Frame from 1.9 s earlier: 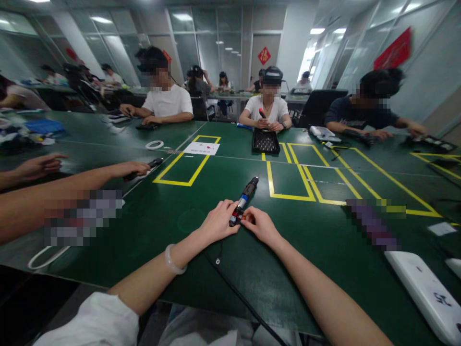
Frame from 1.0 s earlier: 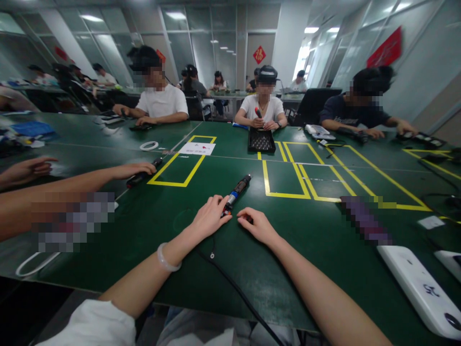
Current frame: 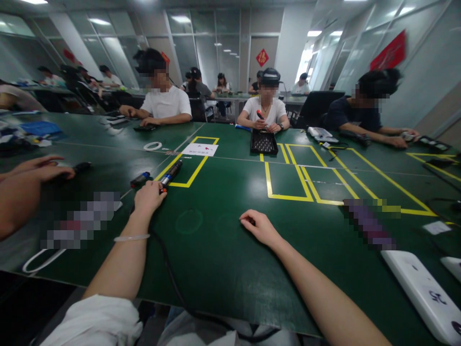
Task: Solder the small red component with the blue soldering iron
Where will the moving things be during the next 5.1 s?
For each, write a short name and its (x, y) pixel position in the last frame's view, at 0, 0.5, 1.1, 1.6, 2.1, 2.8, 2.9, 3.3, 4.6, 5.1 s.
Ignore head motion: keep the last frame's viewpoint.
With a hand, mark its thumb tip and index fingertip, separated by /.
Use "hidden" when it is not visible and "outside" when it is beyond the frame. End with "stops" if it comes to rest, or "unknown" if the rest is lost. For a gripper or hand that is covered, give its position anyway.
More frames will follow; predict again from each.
black and blue corded soldering iron: (168, 177) (166, 179) (166, 179) (166, 179) (166, 179) (173, 177) (177, 178) (218, 189) (240, 201) (232, 195)
small red component: (163, 190) (209, 192) (235, 219) (238, 219) (238, 217) (238, 218) (237, 217) (237, 217) (236, 218) (223, 210)
left hand: (166, 192)/(161, 188) (208, 196)/(211, 192) (236, 225)/(242, 212) (238, 221)/(241, 217) (218, 200)/(219, 196) (176, 196)/(168, 186) (180, 196)/(173, 186) (216, 209)/(214, 193) (236, 224)/(238, 206) (224, 214)/(226, 198)

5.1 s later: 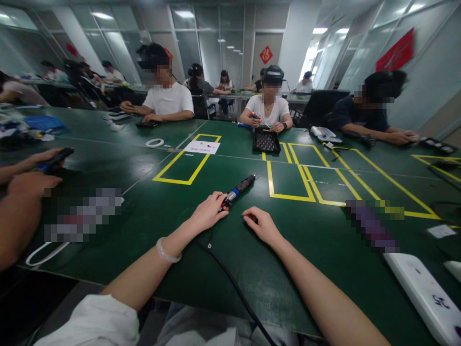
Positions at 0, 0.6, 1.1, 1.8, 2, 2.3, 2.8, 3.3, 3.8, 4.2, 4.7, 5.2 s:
black and blue corded soldering iron: (236, 193) (172, 175) (169, 177) (172, 177) (172, 177) (172, 177) (172, 177) (172, 177) (174, 177) (202, 181) (245, 197) (249, 201)
small red component: (225, 209) hidden hidden (236, 211) (242, 219) stops
left hand: (227, 212)/(229, 196) (168, 190)/(165, 180) (168, 189)/(164, 186) (240, 216)/(246, 206) (242, 222)/(248, 210) (243, 223)/(246, 214) (243, 219)/(244, 217) (197, 189)/(192, 179) (175, 194)/(170, 184) (200, 200)/(197, 186) (236, 222)/(239, 203) (240, 225)/(244, 206)

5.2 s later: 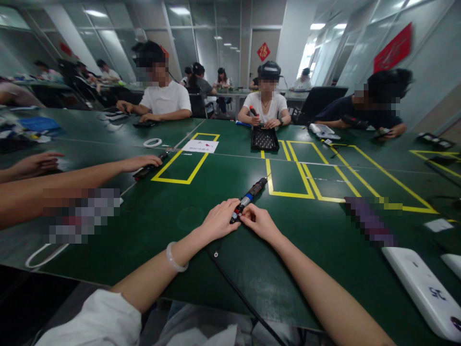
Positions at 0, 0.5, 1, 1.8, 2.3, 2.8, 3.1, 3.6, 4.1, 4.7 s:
black and blue corded soldering iron: (247, 199) (247, 195) (198, 176) (170, 174) (169, 176) (169, 176) (169, 176) (169, 176) (169, 176) (212, 184)
left hand: (239, 223)/(243, 204) (239, 215)/(240, 198) (193, 191)/(190, 180) (171, 182)/(166, 183) (236, 213)/(242, 208) (240, 221)/(243, 212) (240, 217)/(241, 214) (214, 196)/(214, 186) (170, 192)/(164, 180) (211, 203)/(210, 187)

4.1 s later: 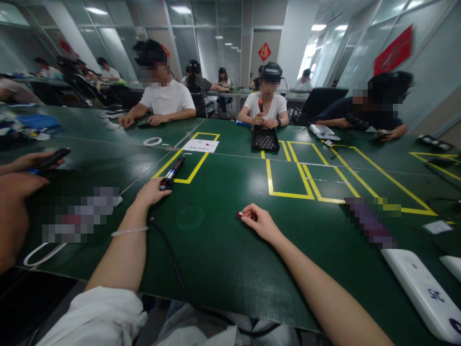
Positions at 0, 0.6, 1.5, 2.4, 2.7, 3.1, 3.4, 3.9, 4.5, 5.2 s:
black and blue corded soldering iron: (170, 175) (213, 183) (248, 199) (204, 178) (181, 174) (176, 176) stops
small red component: (240, 214) (240, 213) (241, 215) hidden hidden (172, 186) (173, 181) (237, 213) (240, 216) (242, 213)
left hand: (171, 191)/(165, 179) (212, 203)/(211, 187) (241, 223)/(244, 202) (199, 193)/(196, 181) (178, 188)/(174, 178) (174, 189)/(170, 185) (176, 183)/(174, 181) (236, 214)/(243, 207) (239, 221)/(245, 208) (238, 214)/(239, 211)

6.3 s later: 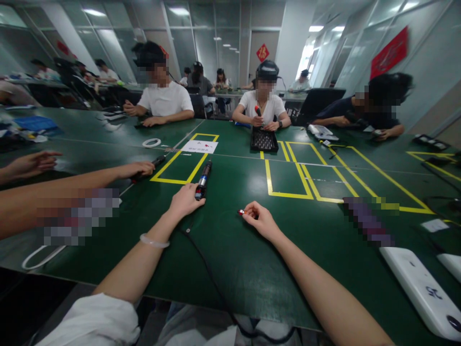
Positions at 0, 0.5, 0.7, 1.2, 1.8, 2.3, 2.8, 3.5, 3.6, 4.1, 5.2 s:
black and blue corded soldering iron: (204, 181) (243, 197) (246, 199) (247, 197) (202, 178) (181, 173) (181, 176) (181, 176) (181, 176) (181, 176) (209, 181)
small red component: (241, 212) (244, 214) (242, 214) (241, 213) (202, 196) (177, 185) (202, 186) (239, 215) stops
left hand: (204, 199)/(200, 186) (236, 221)/(240, 201) (238, 223)/(243, 202) (244, 216)/(243, 199) (200, 192)/(196, 181) (179, 188)/(175, 180) (202, 187)/(204, 184) (241, 222)/(246, 206) (241, 221)/(246, 210) (240, 215)/(242, 211) (208, 200)/(203, 186)

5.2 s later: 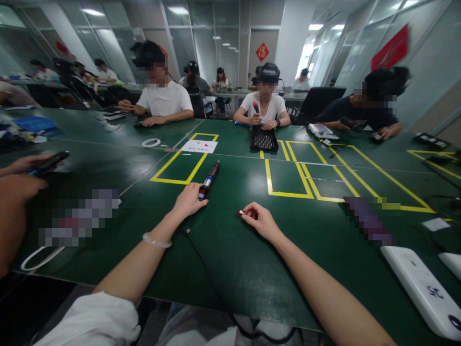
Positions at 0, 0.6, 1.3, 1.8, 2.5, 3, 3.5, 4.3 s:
black and blue corded soldering iron: (208, 181) (246, 197) (240, 194) (181, 177) (169, 172) (167, 176) stops
small red component: (241, 213) (240, 215) (232, 209) hidden hidden (234, 209) (239, 217) (240, 214)
left hand: (207, 200)/(203, 186) (236, 221)/(240, 204) (235, 213)/(234, 198) (179, 191)/(174, 183) (168, 182)/(163, 182) (238, 215)/(244, 208) (241, 218)/(242, 211) (239, 214)/(240, 213)

